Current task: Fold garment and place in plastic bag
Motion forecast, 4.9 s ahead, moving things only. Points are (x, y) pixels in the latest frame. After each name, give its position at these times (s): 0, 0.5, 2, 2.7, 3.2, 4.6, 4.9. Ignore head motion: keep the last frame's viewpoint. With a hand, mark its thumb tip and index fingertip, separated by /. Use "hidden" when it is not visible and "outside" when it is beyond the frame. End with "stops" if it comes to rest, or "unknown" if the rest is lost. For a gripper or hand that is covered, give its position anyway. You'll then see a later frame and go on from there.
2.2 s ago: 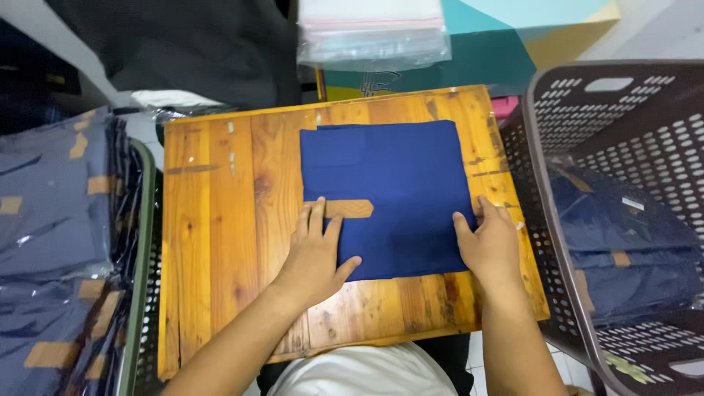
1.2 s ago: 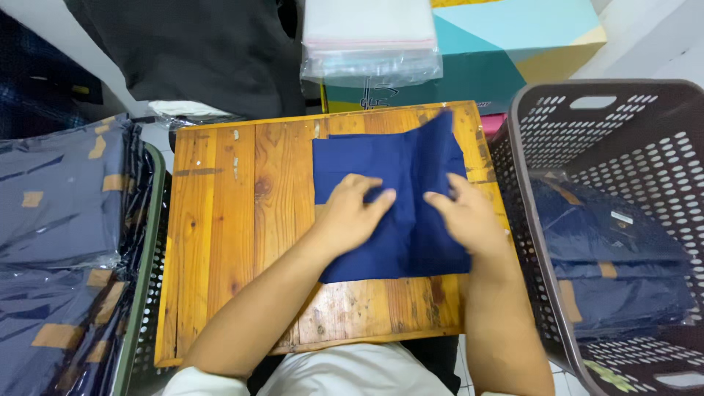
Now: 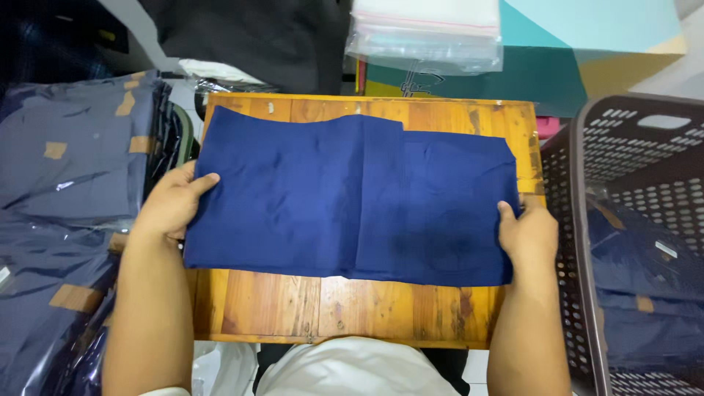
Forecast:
navy blue shirt with tan trim: (354, 200) (354, 198) (383, 194) (409, 195) (374, 191) (396, 200) (387, 198)
left hand: (224, 176)/(228, 170) (203, 184)/(203, 184) (476, 233)/(488, 214) (562, 219)/(538, 221) (420, 206)/(424, 172) (482, 240)/(490, 211) (490, 241)/(493, 225)
right hand: (504, 202)/(517, 204) (517, 201)/(530, 201) (505, 240)/(512, 218) (531, 251)/(572, 230) (452, 263)/(491, 228) (551, 281)/(580, 247) (537, 273)/(554, 259)

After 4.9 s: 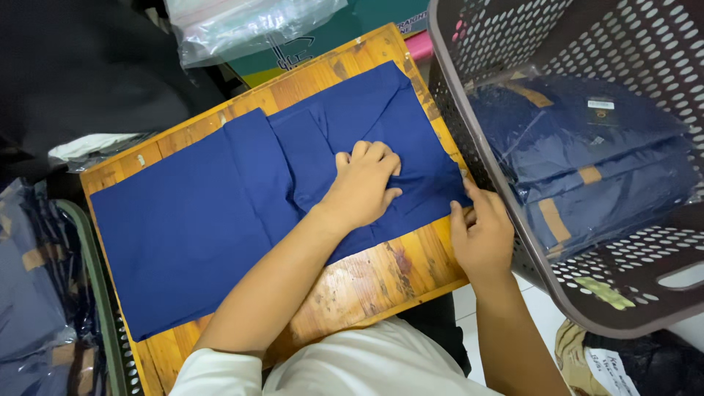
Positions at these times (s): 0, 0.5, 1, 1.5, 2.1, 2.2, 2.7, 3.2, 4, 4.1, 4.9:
left hand: (396, 192)/(393, 175) (394, 157)/(395, 150) (398, 162)/(400, 132) (355, 249)/(364, 214) (339, 259)/(340, 225) (322, 255)/(321, 223) (266, 240)/(268, 237) (246, 229)/(241, 200) (340, 133)/(329, 103) (359, 135)/(338, 95) (361, 139)/(352, 124)
right hand: (456, 201)/(465, 181) (464, 185)/(468, 157) (440, 206)/(441, 183) (408, 220)/(415, 181) (411, 212)/(405, 213) (415, 216)/(408, 217) (413, 218)/(408, 219) (330, 179)/(326, 143) (391, 94)/(404, 71) (403, 96)/(406, 78) (364, 139)/(357, 106)

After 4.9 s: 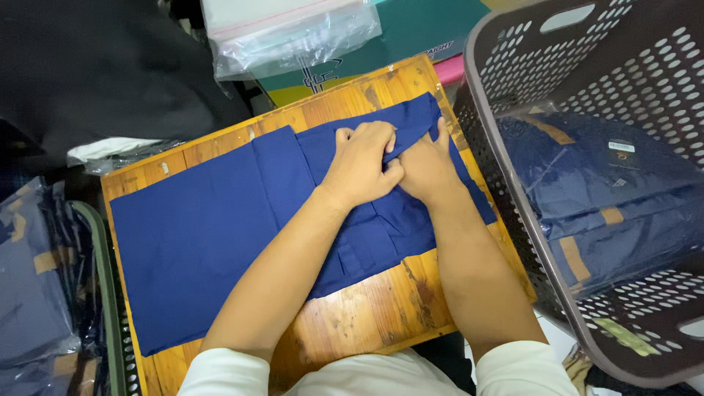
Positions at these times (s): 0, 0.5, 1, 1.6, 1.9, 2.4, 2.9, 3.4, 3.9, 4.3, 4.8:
navy blue shirt with tan trim: (292, 211) (291, 211) (294, 211) (281, 201) (311, 227) (307, 223) (281, 228) (268, 230) (266, 230) (267, 233) (275, 232)
left hand: (394, 167)/(387, 152) (407, 148)/(410, 126) (412, 162)/(413, 140) (377, 150)/(382, 126) (331, 157)/(331, 134) (237, 268)/(234, 247) (270, 316)/(266, 285) (277, 291)/(277, 272) (254, 283)/(236, 252) (280, 297)/(234, 248) (194, 239)/(192, 233)
right hand: (391, 165)/(386, 132) (409, 143)/(415, 113) (434, 130)/(431, 98) (402, 135)/(404, 121) (409, 132)/(404, 116) (328, 211)/(338, 192) (294, 207)/(320, 206) (277, 222)/(292, 209) (258, 211)/(267, 190) (239, 203)/(253, 190) (274, 189)/(282, 176)

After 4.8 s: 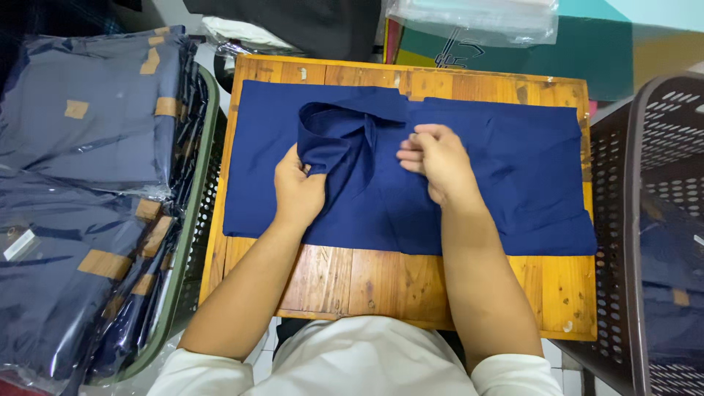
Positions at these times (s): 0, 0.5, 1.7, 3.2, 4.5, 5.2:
navy blue shirt with tan trim: (396, 176) (398, 172) (402, 170) (420, 165) (423, 170) (432, 171)
left hand: (326, 148)/(328, 141) (352, 208)/(354, 155) (370, 215)/(375, 181) (459, 238)/(470, 209) (378, 242)/(388, 233) (325, 194)/(319, 160)
right hand: (412, 136)/(416, 129) (371, 120)/(391, 97) (419, 138)/(420, 114) (465, 152)/(472, 98) (487, 144)/(489, 98) (492, 155)/(492, 123)

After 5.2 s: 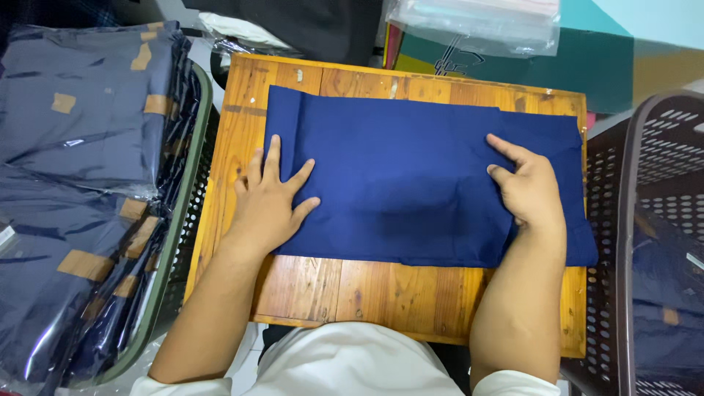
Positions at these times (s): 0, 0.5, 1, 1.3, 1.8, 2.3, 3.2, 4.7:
navy blue shirt with tan trim: (427, 181) (426, 181) (427, 182) (426, 183) (418, 183) (421, 185) (404, 179) (414, 176)
left hand: (316, 201)/(312, 166) (361, 251)/(356, 254) (366, 258)/(366, 255) (277, 156)/(279, 137) (284, 173)/(286, 149) (284, 176)/(281, 145) (284, 173)/(284, 152) (271, 212)/(273, 199)
right hand: (488, 168)/(489, 135) (492, 175)/(492, 141) (497, 174)/(496, 143) (505, 173)/(516, 139) (415, 145)/(437, 119) (437, 133)/(451, 107) (385, 196)/(393, 157) (402, 259)/(400, 227)

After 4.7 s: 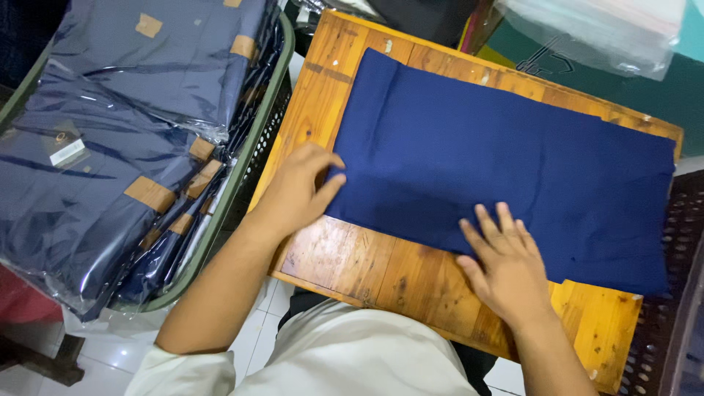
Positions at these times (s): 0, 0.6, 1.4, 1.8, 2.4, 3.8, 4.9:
navy blue shirt with tan trim: (500, 176) (496, 182) (492, 180) (467, 183) (539, 226) (537, 207) (523, 198)
left hand: (343, 180)/(347, 167) (352, 144)/(336, 131) (359, 149)/(339, 144) (340, 132)/(335, 111) (570, 153)/(548, 93) (441, 157)/(456, 139) (458, 162)/(464, 132)
right hand: (459, 257)/(462, 224) (545, 252)/(565, 248) (469, 164)/(489, 125) (434, 173)/(462, 137) (636, 142)/(562, 126) (621, 202)/(619, 184) (599, 178)/(611, 175)

